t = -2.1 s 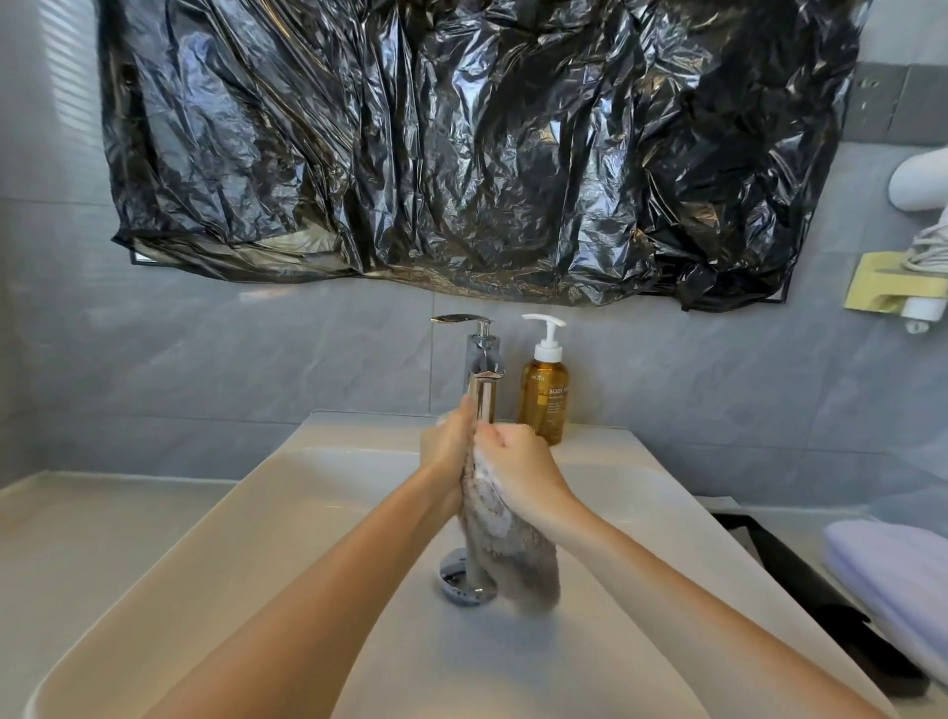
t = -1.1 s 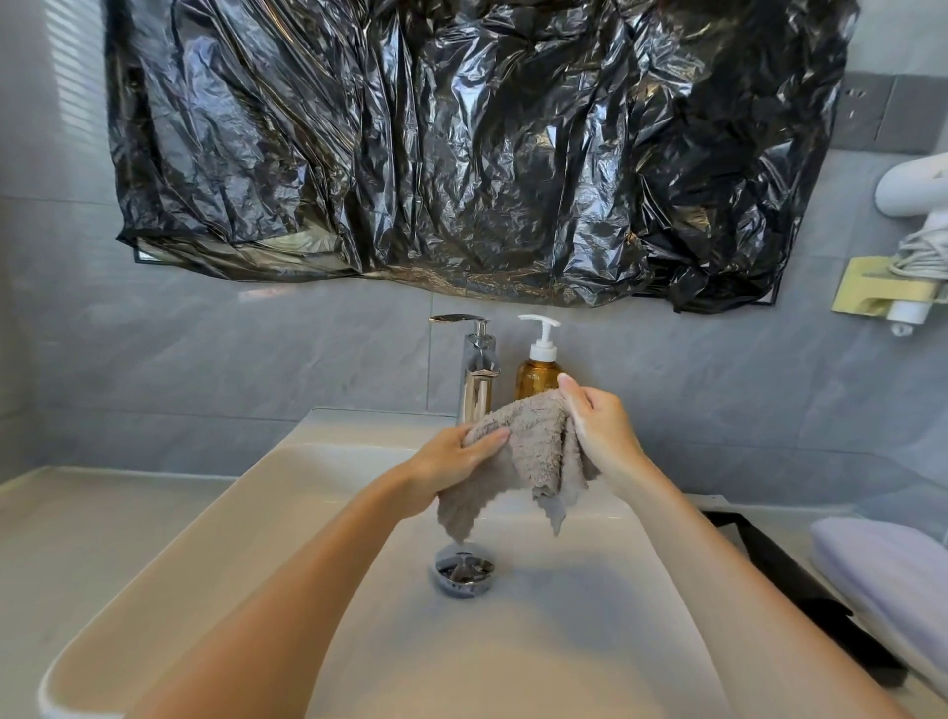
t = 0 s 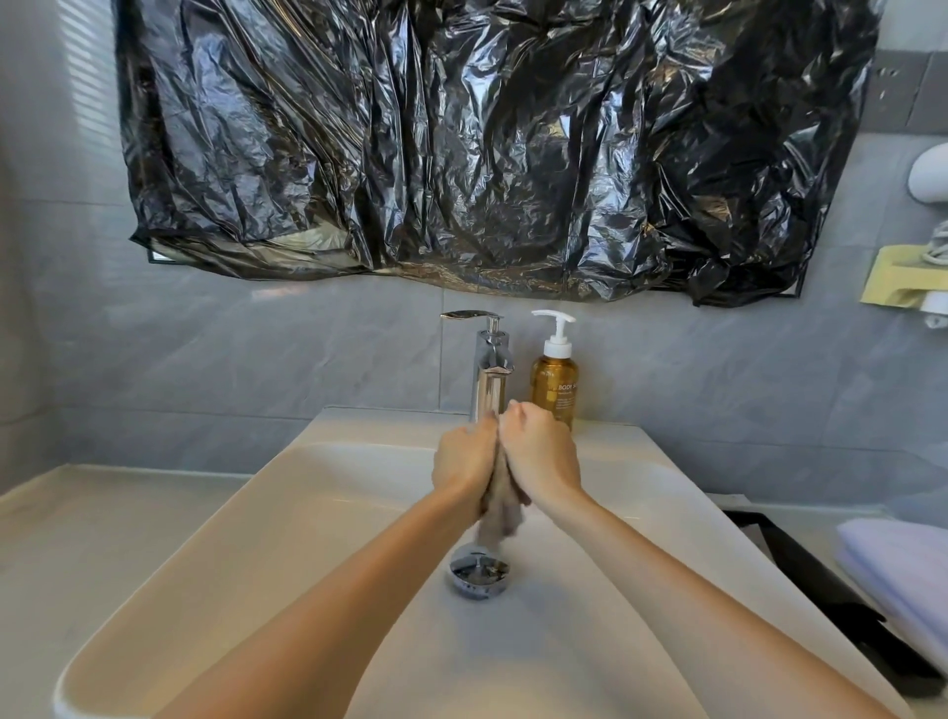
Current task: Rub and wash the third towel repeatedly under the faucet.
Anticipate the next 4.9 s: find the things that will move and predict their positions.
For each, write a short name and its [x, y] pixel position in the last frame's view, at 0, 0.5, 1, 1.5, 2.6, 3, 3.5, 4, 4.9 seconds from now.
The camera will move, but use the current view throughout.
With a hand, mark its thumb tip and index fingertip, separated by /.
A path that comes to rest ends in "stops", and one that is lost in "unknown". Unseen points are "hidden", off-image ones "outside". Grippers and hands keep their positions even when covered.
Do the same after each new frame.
gray towel: [501, 501] [487, 529] [543, 462] [470, 455] [481, 501] [476, 475] [478, 486] [473, 481] [511, 460]
left hand: [487, 407]/[500, 447] [484, 398]/[497, 435] [548, 404]/[543, 428] [472, 385]/[477, 409] [478, 391]/[503, 427] [454, 374]/[494, 420] [463, 395]/[481, 426] [462, 399]/[473, 424] [498, 439]/[468, 465]
right hand: [511, 397]/[500, 434] [495, 416]/[497, 457] [533, 378]/[523, 410] [513, 440]/[509, 437] [493, 411]/[492, 444] [487, 406]/[490, 426] [488, 407]/[484, 431] [483, 409]/[476, 435] [562, 374]/[568, 383]

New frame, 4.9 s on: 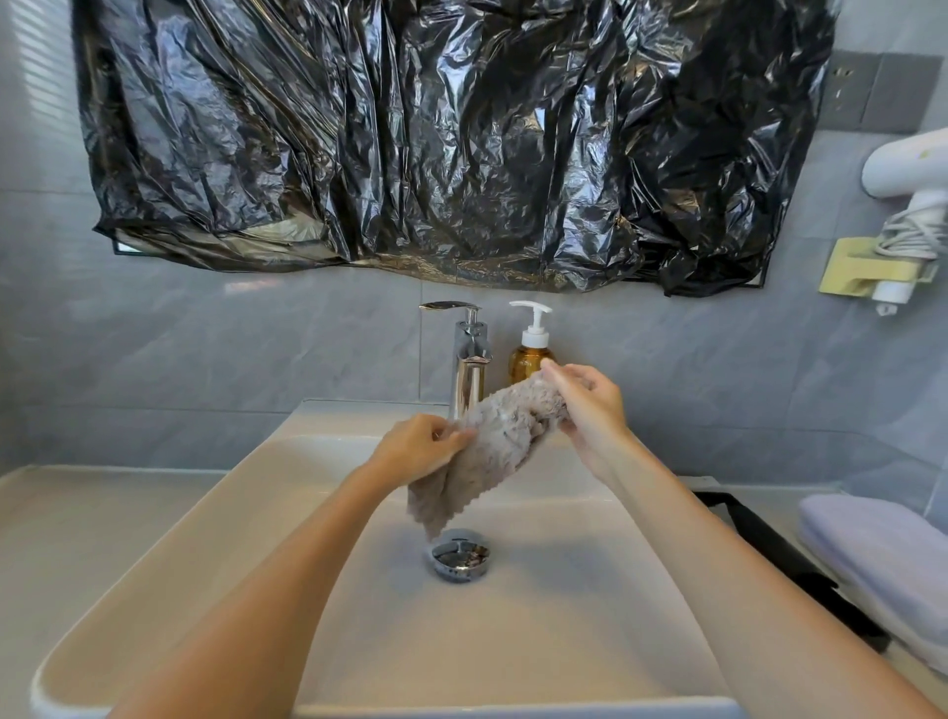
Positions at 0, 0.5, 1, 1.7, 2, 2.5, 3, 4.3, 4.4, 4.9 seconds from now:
gray towel: [490, 448] [483, 470] [478, 491] [480, 433] [480, 462] [478, 488] [456, 446] [454, 432] [458, 433] [463, 428]
left hand: [478, 428]/[448, 453] [458, 391]/[486, 421] [425, 406]/[448, 430] [475, 380]/[490, 398] [476, 378]/[486, 400] [457, 380]/[468, 398] [430, 386]/[458, 417] [444, 390]/[442, 400] [446, 392]/[443, 401] [450, 385]/[448, 395]
right hand: [539, 363]/[545, 372] [487, 382]/[480, 411] [470, 393]/[460, 421] [478, 376]/[476, 394] [482, 379]/[482, 400] [487, 378]/[472, 412] [450, 408]/[456, 397] [418, 303]/[438, 309] [420, 303]/[440, 307] [427, 287]/[445, 294]

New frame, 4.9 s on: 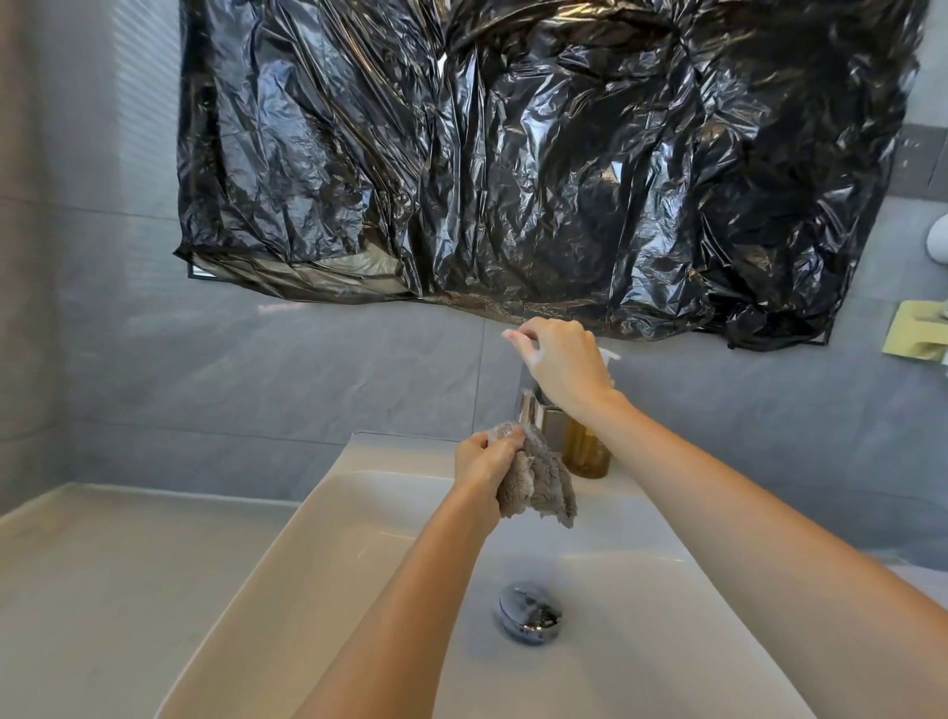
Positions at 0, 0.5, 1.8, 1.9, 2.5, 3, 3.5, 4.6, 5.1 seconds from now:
gray towel: [535, 476] [535, 478] [592, 509] [589, 512] [513, 529] [549, 526] [564, 520] [568, 518] [530, 545]
left hand: [524, 430]/[519, 439] [521, 425]/[526, 438] [567, 491]/[572, 477] [570, 487]/[566, 482] [531, 440]/[541, 449] [559, 453]/[551, 479] [487, 489]/[495, 478] [464, 451]/[456, 444] [479, 447]/[472, 449]
right hand: [506, 329]/[518, 336] [531, 338]/[529, 328] [579, 442]/[580, 464] [576, 444]/[569, 468] [537, 487]/[541, 476] [592, 456]/[569, 459] [608, 435]/[584, 429] [613, 443]/[597, 442] [556, 507]/[553, 475]

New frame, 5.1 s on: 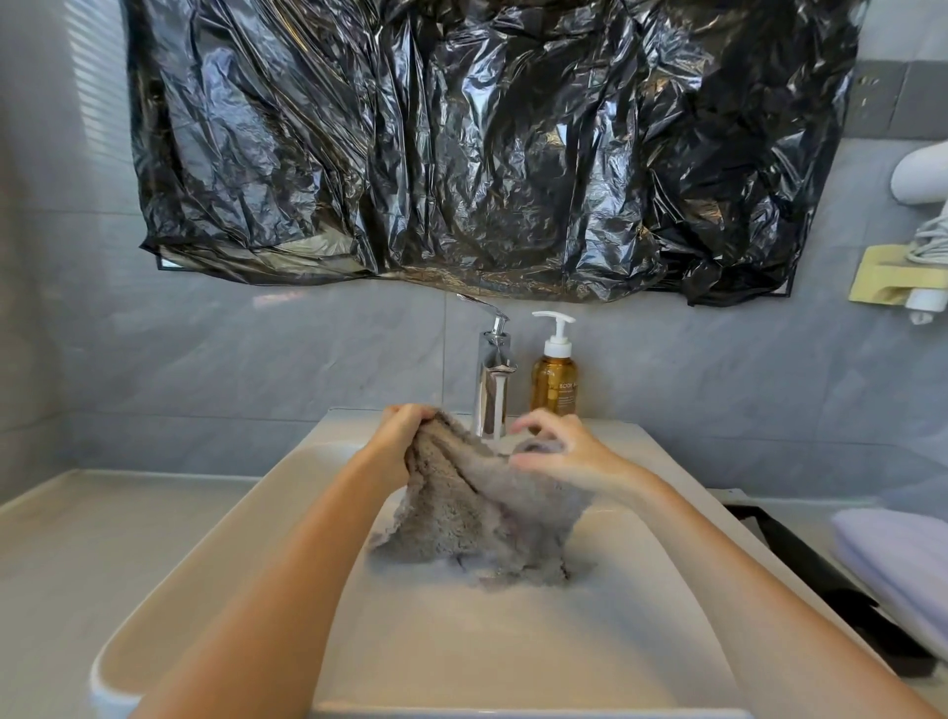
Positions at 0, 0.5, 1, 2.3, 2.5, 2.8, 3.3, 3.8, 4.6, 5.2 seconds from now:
gray towel: [483, 501] [498, 476] [487, 522] [518, 471] [490, 499] [487, 499] [532, 472] [480, 473] [472, 473] [464, 484]
left hand: [434, 413]/[431, 416] [473, 415]/[479, 448] [473, 397]/[485, 422] [524, 411]/[499, 389] [501, 411]/[522, 432] [489, 403]/[503, 432] [498, 431]/[488, 430] [487, 383]/[480, 414] [460, 383]/[439, 396] [437, 372]/[427, 389]
right hand: [502, 463]/[501, 434] [536, 405]/[523, 415] [486, 413]/[486, 433] [530, 385]/[510, 407] [497, 406]/[490, 408] [496, 400]/[484, 428] [521, 398]/[518, 430] [495, 449]/[502, 436] [523, 411]/[510, 426] [519, 411]/[527, 432]

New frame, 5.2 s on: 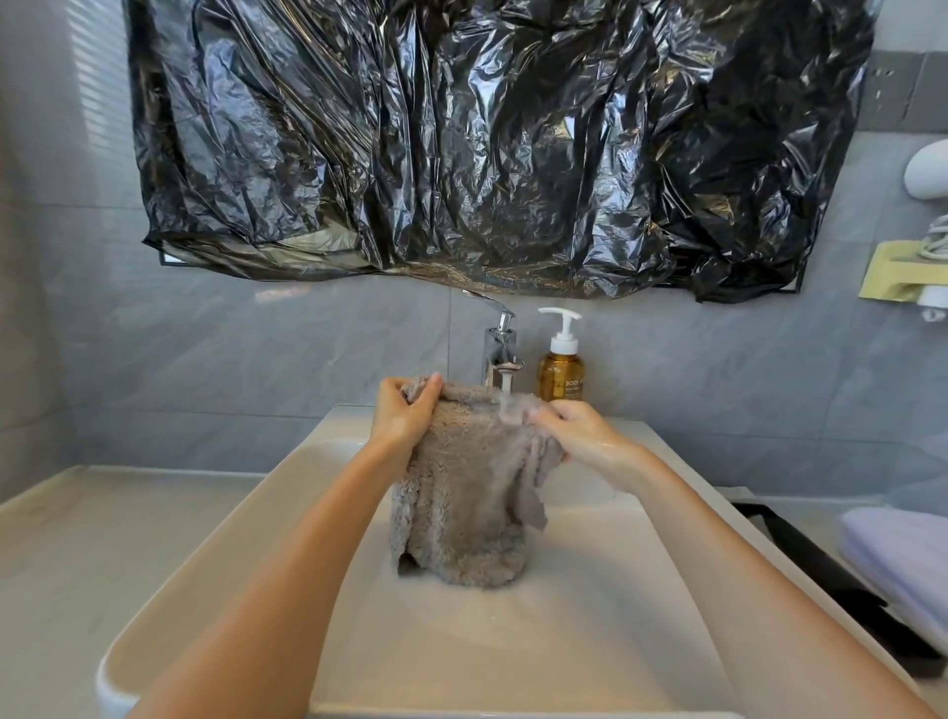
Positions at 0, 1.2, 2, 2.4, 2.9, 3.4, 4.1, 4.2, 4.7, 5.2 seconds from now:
gray towel: [470, 482] [514, 518] [509, 525] [503, 487] [503, 513] [512, 476] [502, 455] [504, 458] [479, 467] [494, 475]
left hand: [442, 369]/[433, 387] [485, 460]/[473, 480] [525, 416]/[525, 441] [480, 413]/[481, 432] [503, 403]/[514, 436] [494, 407]/[486, 412] [534, 465]/[500, 410] [525, 468]/[500, 427] [494, 443]/[508, 442] [503, 404]/[511, 411]
right hand: [525, 408]/[533, 430] [533, 441]/[533, 457] [510, 421]/[503, 436] [508, 399]/[503, 411] [515, 402]/[503, 424] [498, 431]/[528, 424] [513, 417]/[510, 395] [525, 420]/[516, 394] [491, 459]/[472, 425] [502, 413]/[496, 429]

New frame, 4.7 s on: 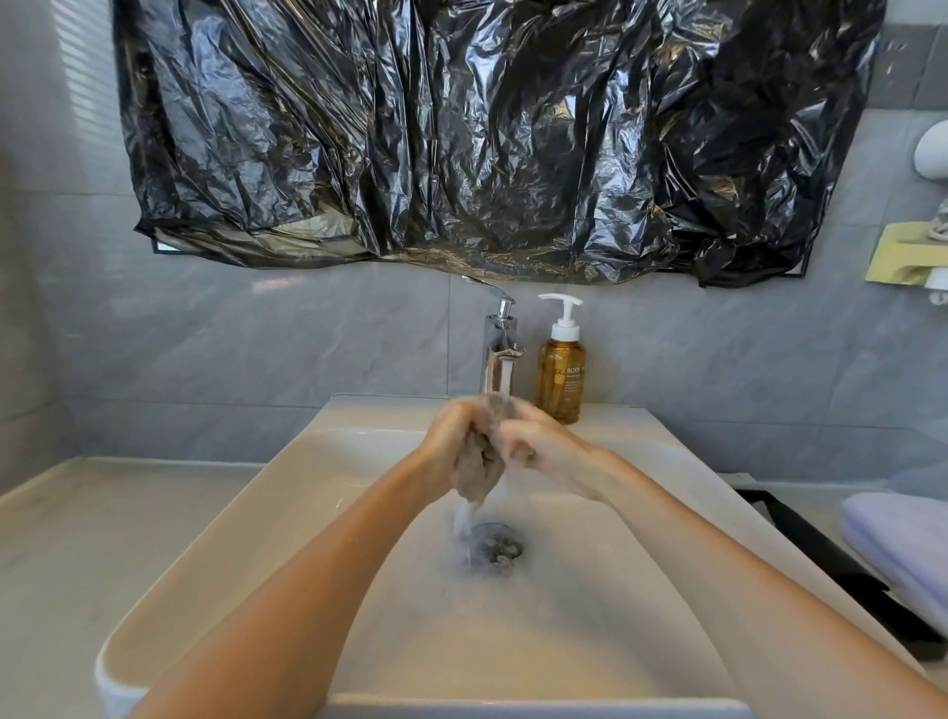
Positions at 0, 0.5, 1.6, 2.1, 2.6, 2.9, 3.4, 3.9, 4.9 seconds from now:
gray towel: [480, 455] [495, 463] [498, 483] [483, 459] [499, 481] [543, 430] [537, 434] [526, 449] [500, 483]
left hand: [495, 431]/[510, 430] [504, 391]/[512, 399] [481, 406]/[499, 430] [478, 402]/[508, 429] [491, 411]/[502, 431] [542, 404]/[511, 385] [508, 415]/[492, 431] [469, 386]/[466, 380] [438, 390]/[425, 434]
right hand: [492, 447]/[473, 413] [503, 401]/[498, 417] [498, 390]/[490, 429] [474, 408]/[479, 410] [502, 401]/[491, 430] [563, 391]/[544, 410] [539, 362]/[560, 404] [522, 395]/[525, 391] [557, 395]/[554, 403]

